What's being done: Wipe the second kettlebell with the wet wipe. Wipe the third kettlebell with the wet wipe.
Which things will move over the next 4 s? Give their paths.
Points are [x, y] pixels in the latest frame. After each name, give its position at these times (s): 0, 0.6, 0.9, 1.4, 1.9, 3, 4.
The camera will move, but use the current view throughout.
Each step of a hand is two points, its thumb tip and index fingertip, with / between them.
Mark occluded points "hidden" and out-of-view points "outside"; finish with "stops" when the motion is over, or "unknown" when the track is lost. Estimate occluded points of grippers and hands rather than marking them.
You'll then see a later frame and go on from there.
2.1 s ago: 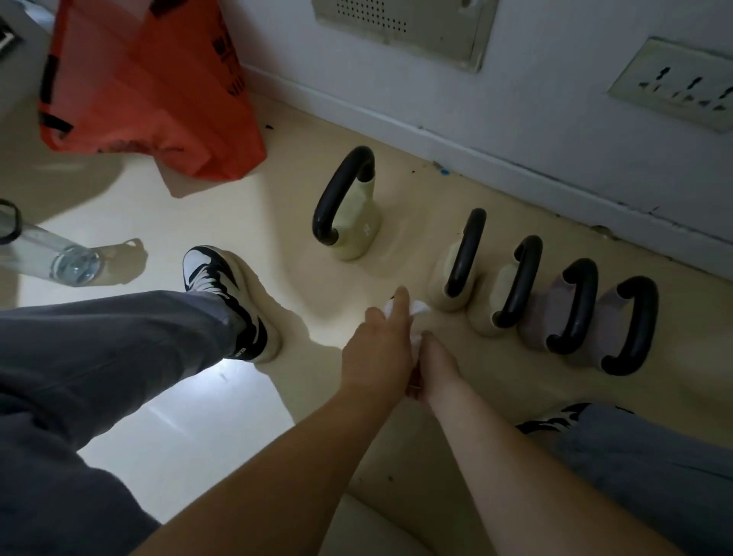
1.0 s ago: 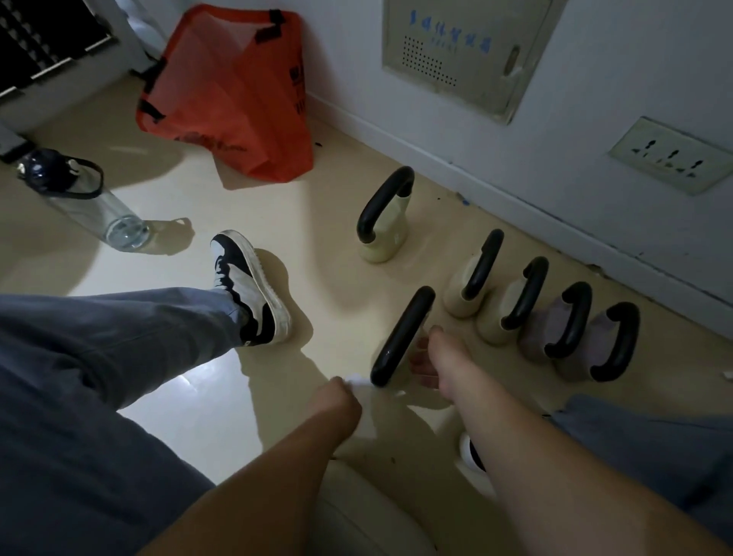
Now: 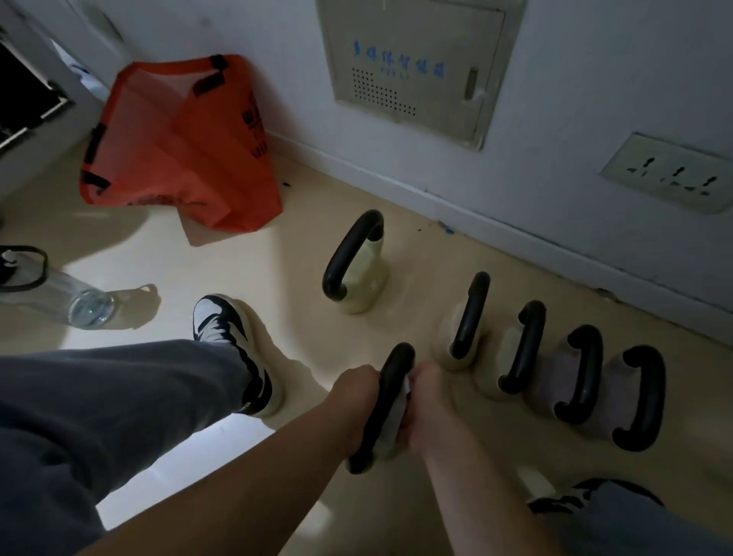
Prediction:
white wet wipe: [400, 404] [417, 264] [417, 268] [325, 235] [368, 192] [308, 269] [422, 347]
pale yellow kettlebell with black handle: [384, 408] [404, 260] [404, 260] [382, 264] stops
left hand: [379, 387]/[394, 403] [393, 251]/[418, 258] [400, 252]/[412, 263] [318, 208]/[324, 225] [359, 197]/[374, 189] [316, 284]/[307, 259] [430, 340]/[420, 365]
right hand: [405, 372]/[380, 378] [422, 260]/[404, 258] [425, 264]/[408, 260] [385, 218]/[374, 223] [387, 222]/[378, 214] [359, 276]/[350, 281] [471, 312]/[475, 317]

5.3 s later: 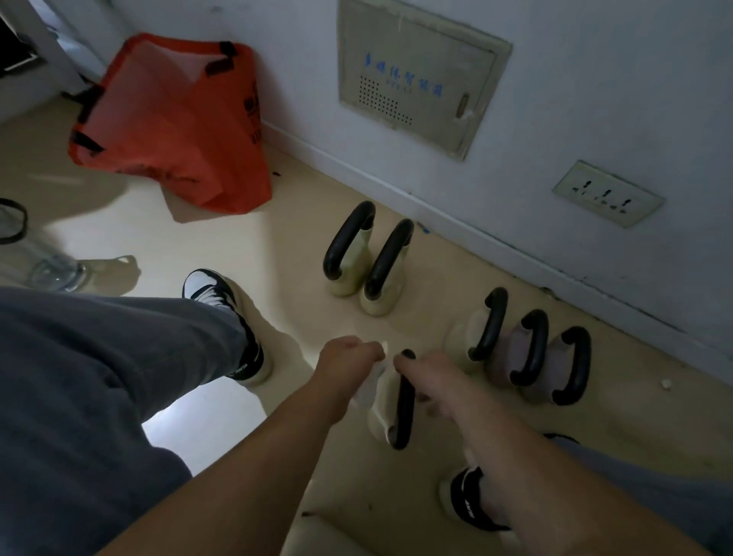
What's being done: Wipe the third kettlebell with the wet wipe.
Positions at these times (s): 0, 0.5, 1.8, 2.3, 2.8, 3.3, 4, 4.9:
white wet wipe: [371, 376] [421, 376] [414, 351] [409, 368] [405, 371] [408, 381] [404, 349] [402, 346]
cream kettlebell with black handle: [395, 400] [394, 421] hidden [412, 376] [408, 381] [412, 387] hidden hidden
left hand: [382, 351]/[376, 359] [414, 355]/[410, 362] [427, 373]/[403, 343] [413, 368]/[410, 359] [413, 369]/[412, 362] [422, 390]/[403, 375] [416, 352]/[420, 370] [421, 370]/[400, 352]
right hand: [394, 358]/[407, 371] [445, 359]/[425, 372] [422, 388]/[415, 395] [403, 402]/[392, 408] [413, 421]/[394, 418] [409, 420]/[396, 420] [435, 362]/[396, 401] [422, 371]/[397, 396]

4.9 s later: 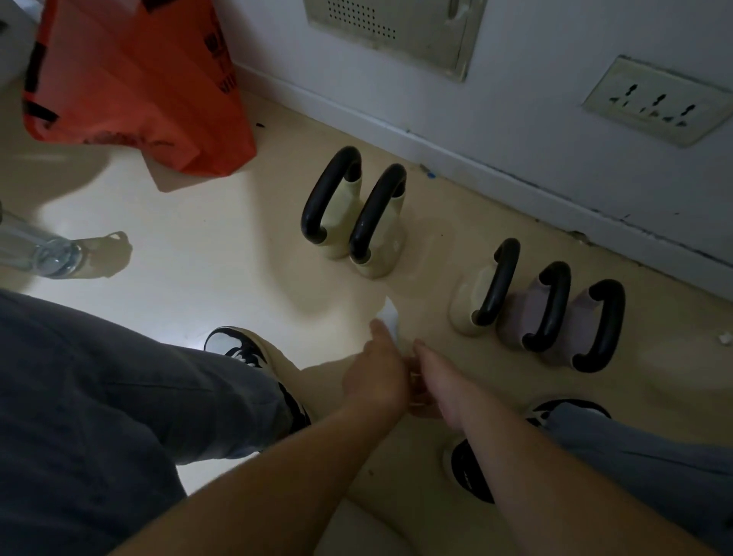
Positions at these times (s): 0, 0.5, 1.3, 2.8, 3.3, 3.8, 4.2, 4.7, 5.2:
white wet wipe: [388, 318] [384, 348] hidden [396, 318] [387, 308] [387, 310] [381, 291] [386, 308] [390, 324]
left hand: [409, 344]/[388, 323] [393, 369]/[375, 345] [410, 343]/[382, 313] [405, 322]/[392, 325] [400, 307]/[388, 318] [393, 304]/[389, 311] [402, 305]/[385, 278] [418, 325]/[399, 322] [408, 363]/[403, 316]
right hand: [417, 341]/[392, 367] [410, 329]/[391, 376] [419, 335]/[388, 366] [427, 319]/[394, 373] [422, 318]/[389, 369] [418, 316]/[393, 372] [417, 316]/[389, 373] [429, 322]/[388, 362] [430, 317]/[384, 369]

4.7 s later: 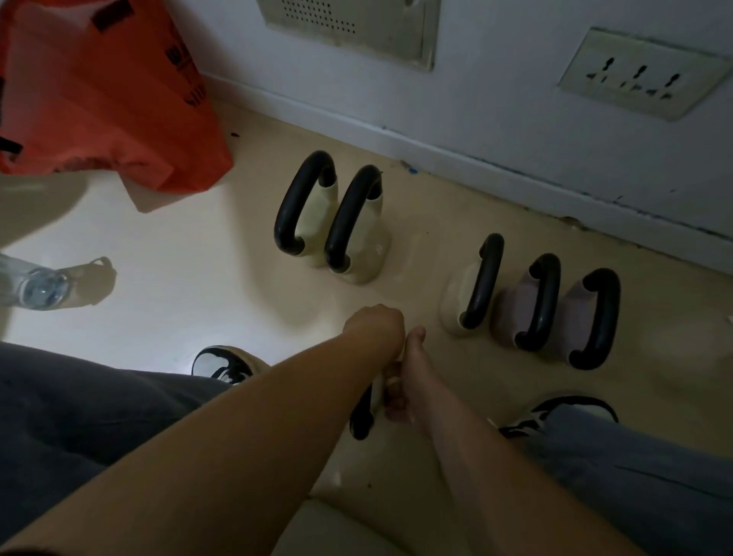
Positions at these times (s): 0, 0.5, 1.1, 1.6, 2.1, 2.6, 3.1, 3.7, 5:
white wet wipe: [364, 320] [371, 335] [366, 350] [364, 391] [367, 366] [366, 380] [363, 370] hidden [356, 364]
cream kettlebell with black handle: [369, 399] [369, 399] [369, 399] [369, 399] [369, 399] [375, 368] [375, 362] [373, 375] [379, 370]
left hand: [403, 332]/[385, 330] [392, 375]/[384, 326] [373, 336]/[361, 329] [376, 389]/[370, 368] [380, 371]/[377, 369] [360, 409]/[358, 383] [353, 395]/[356, 371] [374, 408]/[357, 391] [359, 357]/[350, 373]
right hand: [414, 329]/[375, 374] [414, 323]/[372, 380] [418, 329]/[380, 379] [402, 324]/[372, 386] [390, 329]/[381, 363] [369, 345]/[376, 364] [373, 338]/[377, 355] [374, 329]/[381, 351] [372, 327]/[376, 350]

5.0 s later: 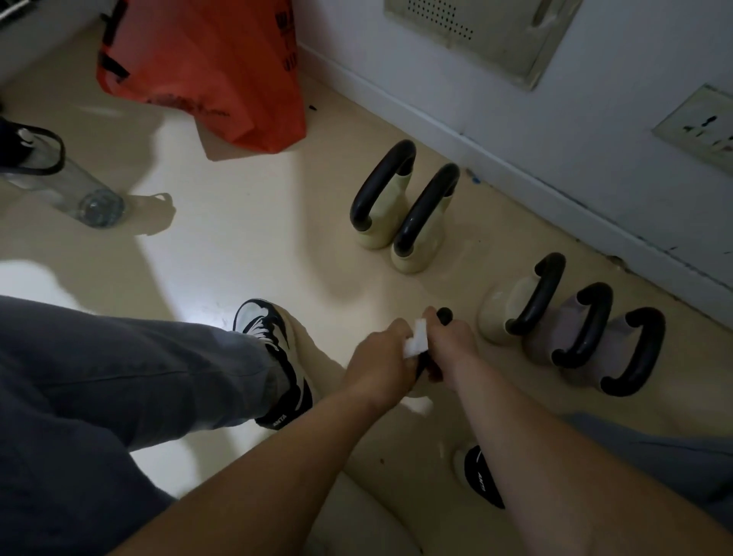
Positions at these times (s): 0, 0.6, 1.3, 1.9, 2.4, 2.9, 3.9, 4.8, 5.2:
white wet wipe: [416, 339] [375, 310] [393, 366] [408, 373] [429, 357] [428, 343] [455, 337] [415, 445] [407, 385]
left hand: [420, 333]/[408, 347] [393, 311]/[378, 322] [403, 368]/[408, 366] [410, 369]/[420, 377] [440, 369]/[439, 342] [442, 334]/[437, 319] [453, 347]/[447, 316] [410, 440]/[402, 433] [416, 382]/[434, 386]
right hand: [428, 312]/[424, 335] [413, 340]/[408, 365] [431, 320]/[425, 333] [432, 317]/[418, 343] [436, 320]/[415, 344] [433, 318]/[409, 343] [464, 323]/[428, 334] [461, 333]/[431, 355] [430, 324]/[409, 348]

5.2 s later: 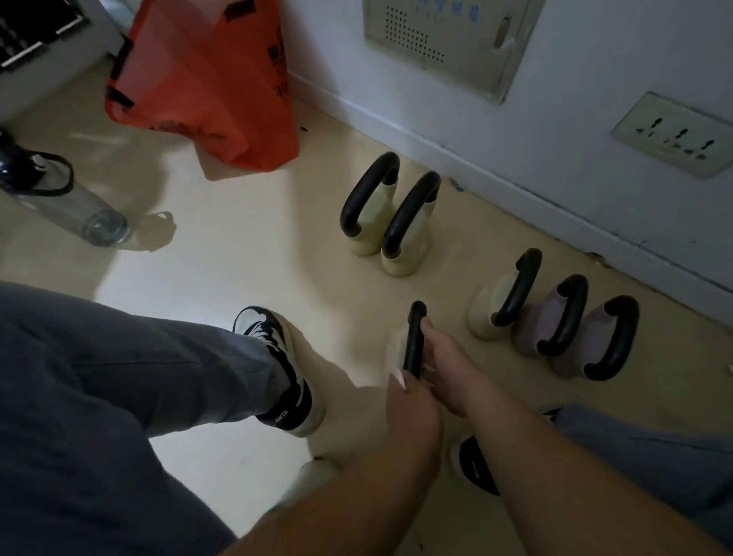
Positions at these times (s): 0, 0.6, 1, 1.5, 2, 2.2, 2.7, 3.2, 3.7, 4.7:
white wet wipe: [399, 377] [366, 354] [393, 367] [398, 354] [427, 290] [424, 305] [416, 344] [408, 383] [374, 332] [417, 342]
cream kettlebell with black handle: [409, 345] [406, 349] [408, 346] [410, 340] [419, 359] stops
left hand: [406, 373]/[424, 377] [366, 345]/[371, 357] [400, 357]/[409, 351] [402, 340]/[415, 339] [422, 302]/[420, 286] [431, 328]/[425, 321] [430, 339]/[425, 322] [392, 443]/[395, 429] [383, 319]/[388, 330] [423, 337]/[425, 339]
right hand: [417, 318]/[399, 344] [416, 321]/[409, 347] [416, 320]/[407, 350] [415, 319]/[403, 347] [438, 316]/[415, 345] [452, 316]/[414, 340] [460, 318]/[413, 343] [455, 328]/[430, 355] [446, 323]/[423, 345] [439, 322]/[416, 336]

